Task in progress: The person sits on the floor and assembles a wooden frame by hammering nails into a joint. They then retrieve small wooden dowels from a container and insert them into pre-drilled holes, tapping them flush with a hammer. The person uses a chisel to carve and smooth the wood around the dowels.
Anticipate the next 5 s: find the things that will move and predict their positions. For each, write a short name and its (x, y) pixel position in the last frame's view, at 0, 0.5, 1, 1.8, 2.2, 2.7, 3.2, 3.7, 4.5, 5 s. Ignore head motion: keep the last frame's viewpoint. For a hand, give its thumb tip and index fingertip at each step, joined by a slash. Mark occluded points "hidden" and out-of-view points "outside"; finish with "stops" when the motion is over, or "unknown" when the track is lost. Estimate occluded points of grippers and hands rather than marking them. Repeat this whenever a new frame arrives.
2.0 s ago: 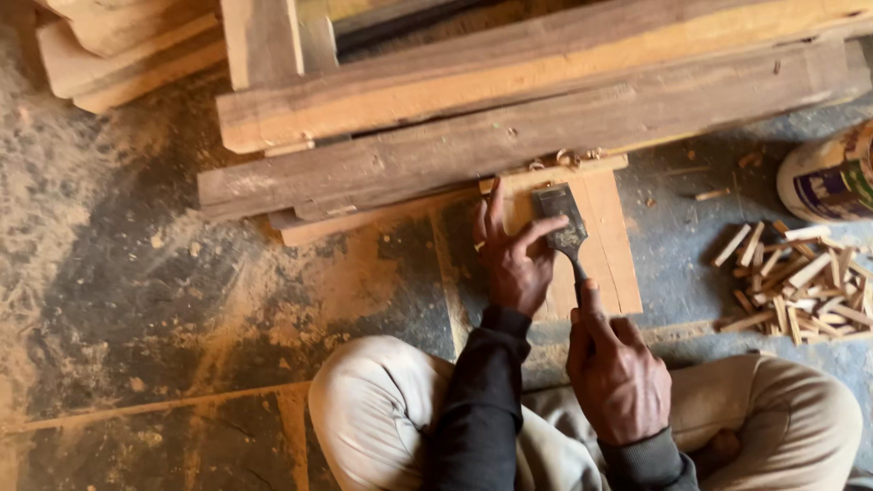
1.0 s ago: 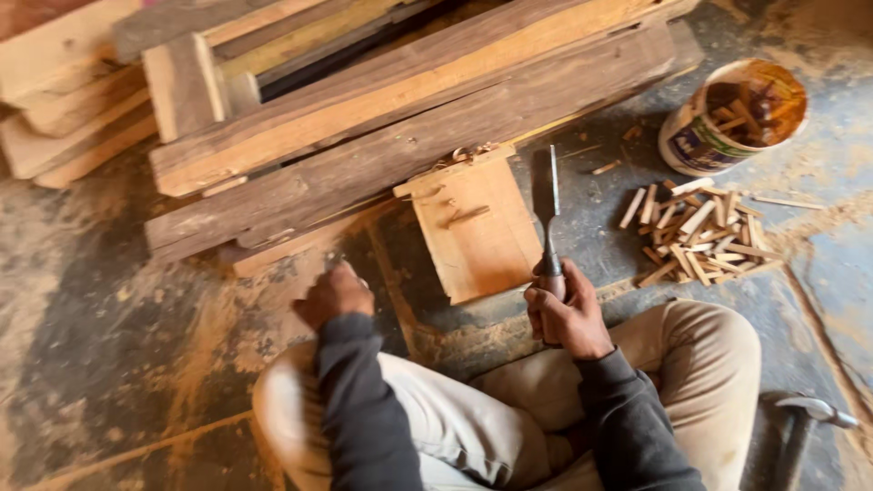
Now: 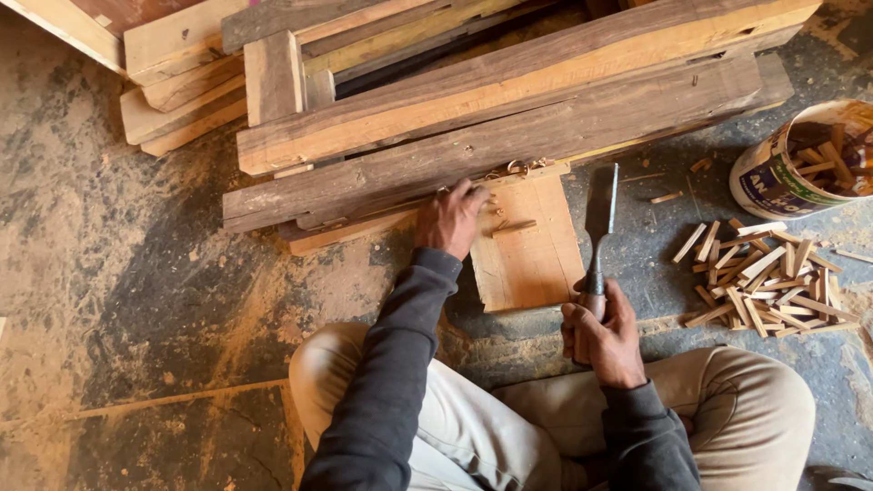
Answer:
wide wood chisel: (596, 254) (597, 259) (550, 263) (547, 267) (547, 271) (551, 268) (570, 267) stops
small wooden dowel: (491, 203) hidden hidden hidden (659, 214) stops
small wooden dowel: hidden hidden hidden hidden hidden (763, 251) (501, 214) (504, 211) (496, 205) (482, 219)
left hand: (477, 199)/(483, 191) (551, 147)/(543, 136) (687, 236)/(716, 212) (707, 225)/(724, 204) (769, 223)/(779, 220) (773, 266)/(775, 244) (512, 241)/(495, 242) (524, 234)/(495, 230) (479, 223)/(477, 207) (459, 221)/(469, 203)
right hand: (569, 307)/(577, 291) (565, 311)/(577, 293) (547, 331)/(555, 310) (542, 329)/(548, 308) (546, 329)/(552, 308) (542, 325)/(548, 304) (548, 309)/(556, 292) stops

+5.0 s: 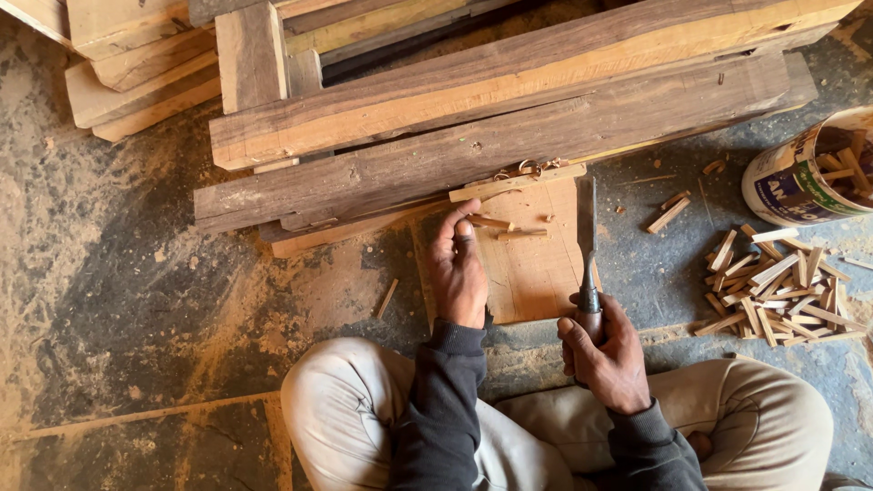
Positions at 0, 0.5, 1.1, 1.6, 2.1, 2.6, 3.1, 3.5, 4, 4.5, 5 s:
wide wood chisel: (588, 270) (589, 272) (588, 273) (591, 275) (567, 313) (566, 312) (564, 308) (553, 309) (544, 294) (538, 264) (618, 283)
small wooden dowel: (491, 222) (516, 220) (507, 210) (516, 206) stops
left hand: (465, 224)/(477, 204) (488, 218)/(509, 185) (529, 242)/(523, 232) (531, 243)/(517, 219) (510, 261)/(515, 218) (512, 254)/(519, 221) (523, 251)/(517, 220) (509, 260)/(470, 217) (511, 257)/(470, 219) (521, 241)/(470, 217) (526, 241)/(517, 233)
right hand: (564, 322)/(572, 299) (564, 323)/(573, 300) (564, 322)/(573, 299) (576, 343)/(587, 299) (576, 378)/(598, 332) (580, 375)/(595, 332) (575, 372)/(581, 328) (560, 372)/(568, 328) (548, 341)/(556, 300) (540, 315)/(547, 279) (621, 338)/(637, 301)

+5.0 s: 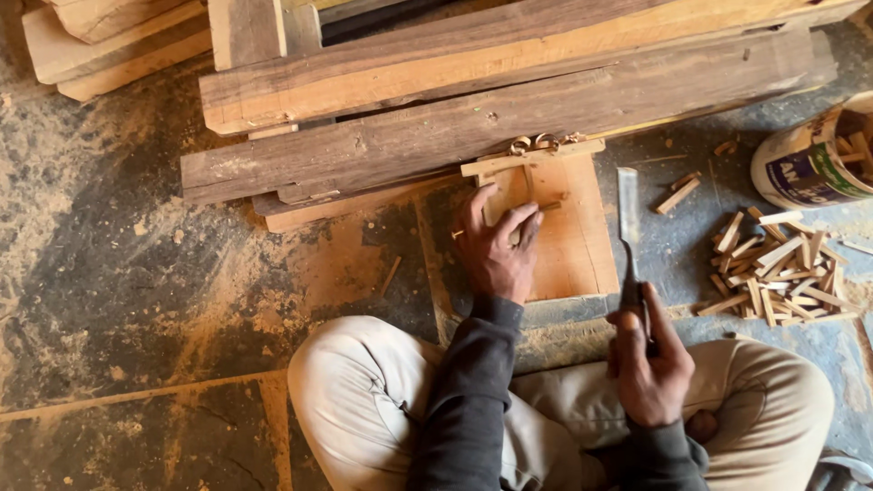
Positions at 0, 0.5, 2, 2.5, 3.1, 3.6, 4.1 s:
wide wood chisel: (632, 262) (634, 251) (561, 289) (558, 283) (555, 276) (548, 263) (587, 252)
left hand: (538, 217)/(530, 210) (540, 215)/(525, 217) (520, 230)/(534, 212) (532, 226)/(534, 222) (534, 235)/(532, 212) (533, 234)/(535, 210) (530, 224)/(521, 214)
right hand: (634, 317)/(649, 280) (633, 309)/(650, 276) (559, 347)/(569, 310) (552, 336)/(566, 294) (549, 330)/(559, 288) (541, 311)/(552, 271) (587, 301)/(600, 266)

